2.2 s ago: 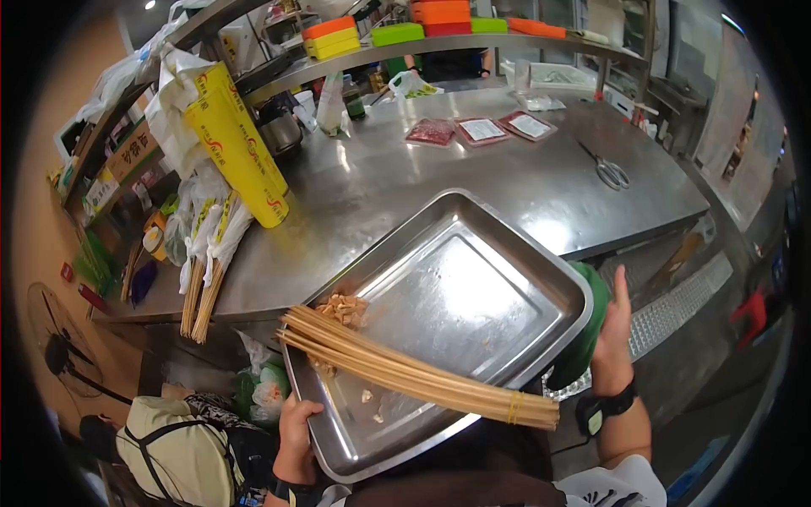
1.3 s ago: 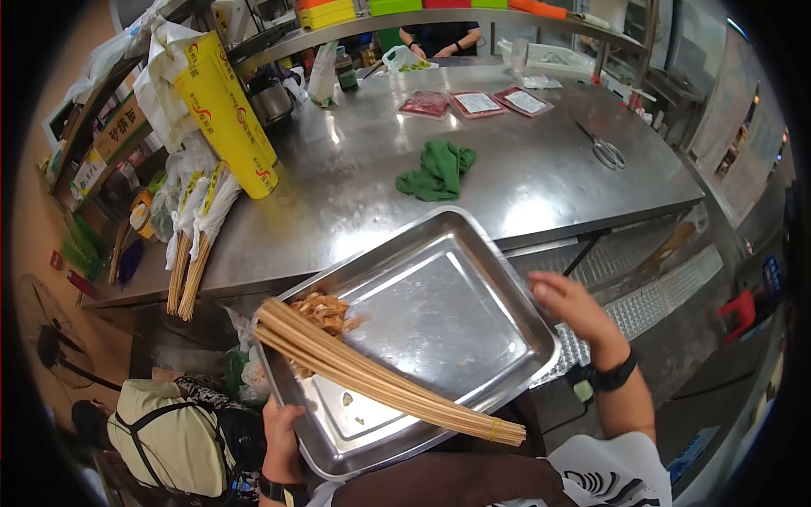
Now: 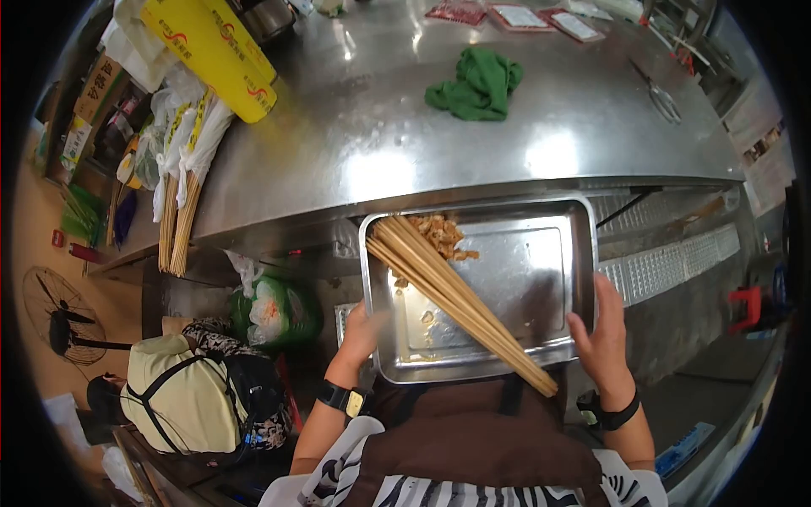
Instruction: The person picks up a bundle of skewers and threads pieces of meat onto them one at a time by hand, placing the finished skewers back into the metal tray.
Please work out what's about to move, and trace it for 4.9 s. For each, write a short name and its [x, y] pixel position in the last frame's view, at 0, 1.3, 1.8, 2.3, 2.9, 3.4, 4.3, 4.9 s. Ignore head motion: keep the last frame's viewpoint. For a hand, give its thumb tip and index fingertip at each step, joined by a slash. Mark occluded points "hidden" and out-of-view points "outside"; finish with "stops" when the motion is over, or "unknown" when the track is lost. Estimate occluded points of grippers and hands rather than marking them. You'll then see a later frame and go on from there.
bundle of bamboo skewers: [459, 304] [539, 304] [535, 312] [573, 323] [579, 322] [575, 315] [589, 309] [583, 299]
left hand: [388, 312]/[391, 302] [393, 290]/[377, 254] [511, 249]/[528, 250] [516, 262]/[532, 251] [534, 236]/[535, 238] [521, 233]/[521, 232] [476, 265]/[474, 263] [421, 316]/[416, 302]
right hand: [574, 316]/[600, 277] [561, 348]/[528, 349] [555, 282]/[526, 303] [435, 361]/[430, 345] [450, 351]/[450, 337] [471, 317]/[474, 311] [513, 279]/[497, 288] [504, 286]/[491, 269]

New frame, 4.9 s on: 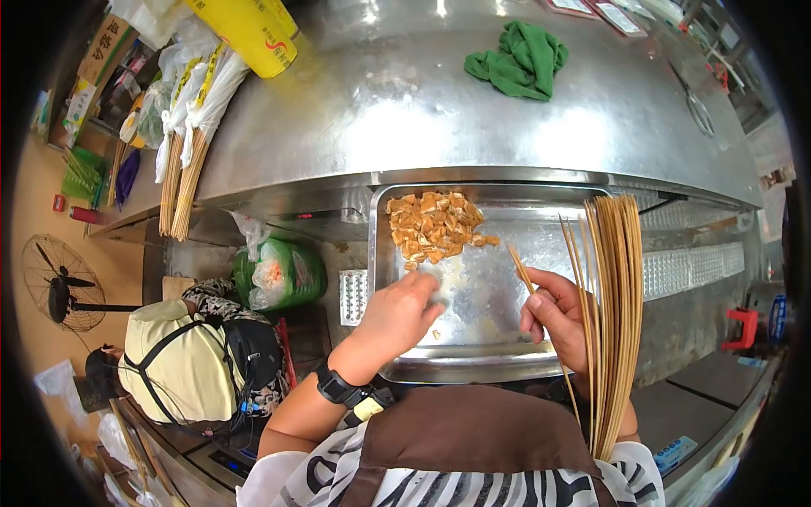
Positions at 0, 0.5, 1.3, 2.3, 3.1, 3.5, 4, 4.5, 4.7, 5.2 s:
left hand: [438, 310]/[434, 295] [492, 245]/[497, 232] [499, 241]/[508, 232] [500, 234]/[500, 228] [502, 234]/[505, 222] [495, 230]/[498, 222] [496, 231]/[499, 222] [501, 229]/[501, 219] [506, 231]/[506, 220] [504, 233]/[509, 223]

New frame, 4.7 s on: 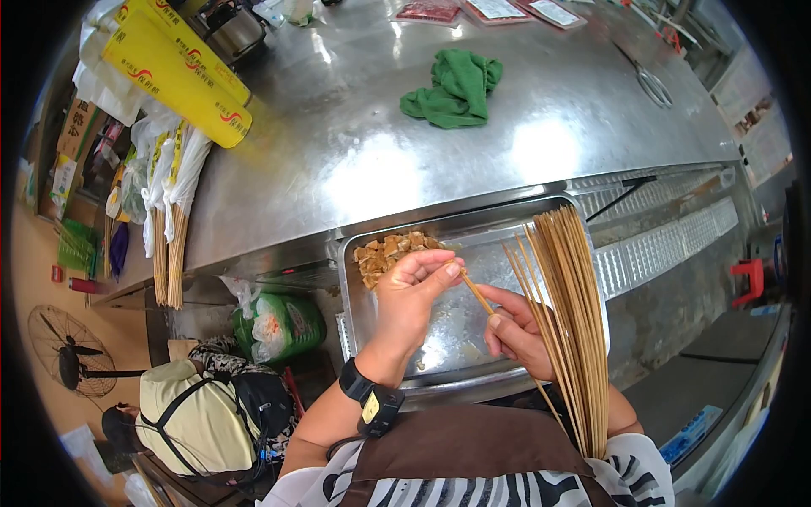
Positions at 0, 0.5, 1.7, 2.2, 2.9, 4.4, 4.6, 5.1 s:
bundle of bamboo skewers: [577, 330] [574, 325] [583, 340] [583, 339] [587, 351] [601, 336] [605, 333] [597, 339]
bamboo skewer: [522, 357] [522, 353] [524, 364] [524, 359] [526, 371] [539, 367] [547, 359] [540, 366]
piece of meat: [461, 269] [462, 266] [464, 279] [467, 276] [490, 310] [508, 297] [507, 299] [502, 304]
left hand: [452, 266]/[452, 255] [451, 268]/[455, 258] [453, 269]/[461, 265] [458, 264]/[471, 272] [482, 297]/[490, 308] [476, 283]/[481, 259] [397, 273]/[396, 264] [405, 302]/[399, 289]
right hand: [497, 319]/[478, 289] [496, 313]/[477, 284] [497, 328]/[478, 296] [498, 325]/[480, 291] [503, 334]/[509, 322] [515, 327]/[504, 322] [521, 321]/[509, 295] [500, 339]/[496, 298]

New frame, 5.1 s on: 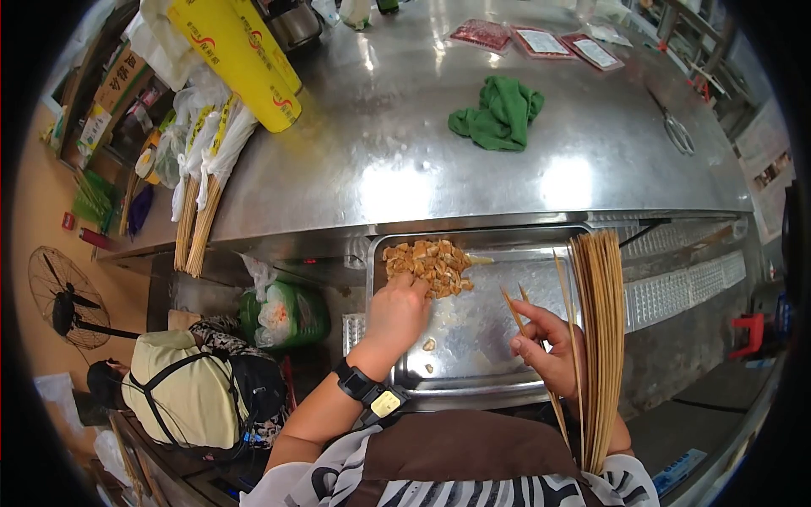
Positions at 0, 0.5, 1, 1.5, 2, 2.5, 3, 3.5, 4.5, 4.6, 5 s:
piece of meat: [419, 281] [470, 284] [479, 289] [485, 295] [491, 294] [490, 290] [495, 293] [504, 310] [512, 313] [516, 311] hidden
left hand: [428, 302]/[425, 289] [459, 283]/[468, 279] [468, 288]/[474, 283] [483, 301]/[486, 291] [482, 289]/[485, 280] [485, 291]/[490, 285] [484, 287]/[491, 293] [495, 303]/[504, 309] [495, 285]/[486, 265] [509, 290]/[512, 259] [554, 283]/[554, 269]
right hand: [516, 340]/[517, 305] [507, 351]/[503, 312] [505, 350]/[499, 312] [505, 346]/[500, 310] [507, 347]/[503, 311] [505, 347]/[502, 310] [509, 345]/[518, 333] [507, 342]/[524, 335] [494, 378]/[487, 366] [496, 371]/[488, 362] [492, 377]/[487, 365]

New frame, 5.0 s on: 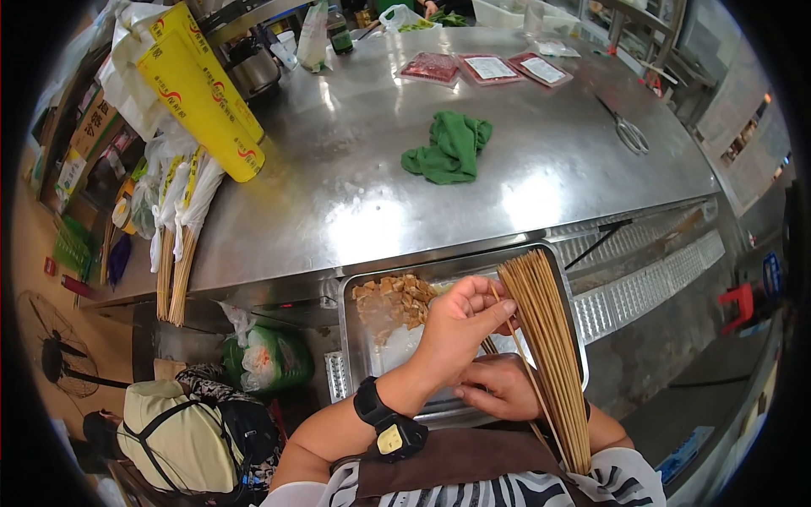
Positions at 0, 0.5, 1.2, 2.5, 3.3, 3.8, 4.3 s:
bamboo skewer: [530, 374] [515, 375] [515, 376] [510, 377] stops
left hand: [507, 304]/[507, 291] [484, 316]/[473, 283] [387, 303]/[390, 293] [445, 304]/[453, 291] [445, 307]/[449, 300] [445, 301]/[453, 297] [439, 298]/[442, 291]
right hand: [463, 395]/[457, 385] [478, 373]/[467, 364] [497, 348]/[486, 319] [493, 354]/[479, 325] stops

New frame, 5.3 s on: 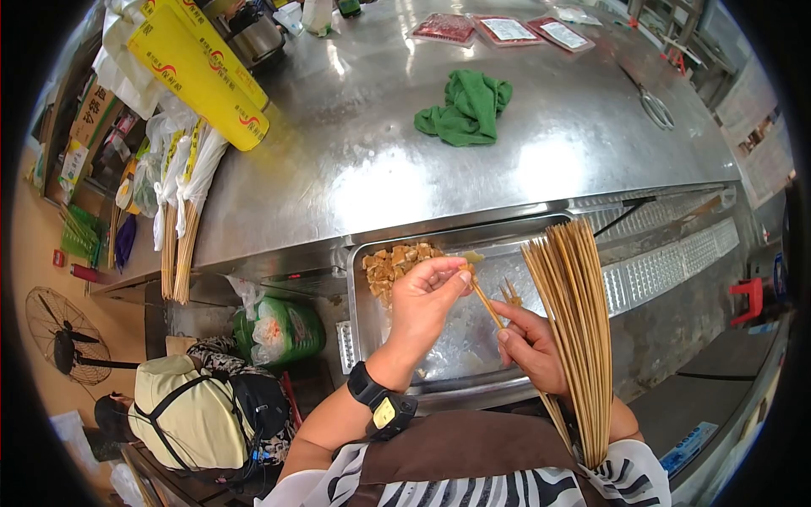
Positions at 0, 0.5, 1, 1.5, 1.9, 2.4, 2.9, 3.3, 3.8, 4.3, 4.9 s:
bundle of bamboo skewers: [582, 341] [581, 339] [582, 338] [581, 339] [579, 340] [581, 341] [582, 341] [593, 339] [578, 341] [606, 339] [590, 339]
bamboo skewer: hidden hidden hidden hidden hidden hidden hidden hidden [550, 353] [539, 358] [526, 362]
piece of meat: [469, 270] [467, 271] [481, 282] [477, 274] [475, 279] [477, 287] [491, 302] [494, 299] hidden hidden hidden
left hand: [465, 276]/[466, 261] [466, 279]/[463, 263] [473, 289]/[474, 279] [470, 276]/[473, 261] [471, 271]/[470, 267] [467, 274]/[474, 279] [482, 290]/[489, 297] [485, 292]/[489, 288] [522, 286]/[512, 249] [497, 292]/[484, 262] [392, 310]/[387, 306]
right hand: [503, 337]/[492, 304] [502, 336]/[492, 303] [509, 331]/[495, 300] [505, 334]/[493, 302] [504, 334]/[492, 302] [503, 334]/[496, 306] [506, 329]/[509, 317] [510, 354]/[503, 338] [489, 361]/[477, 354] [537, 318]/[517, 307] [507, 340]/[495, 312]

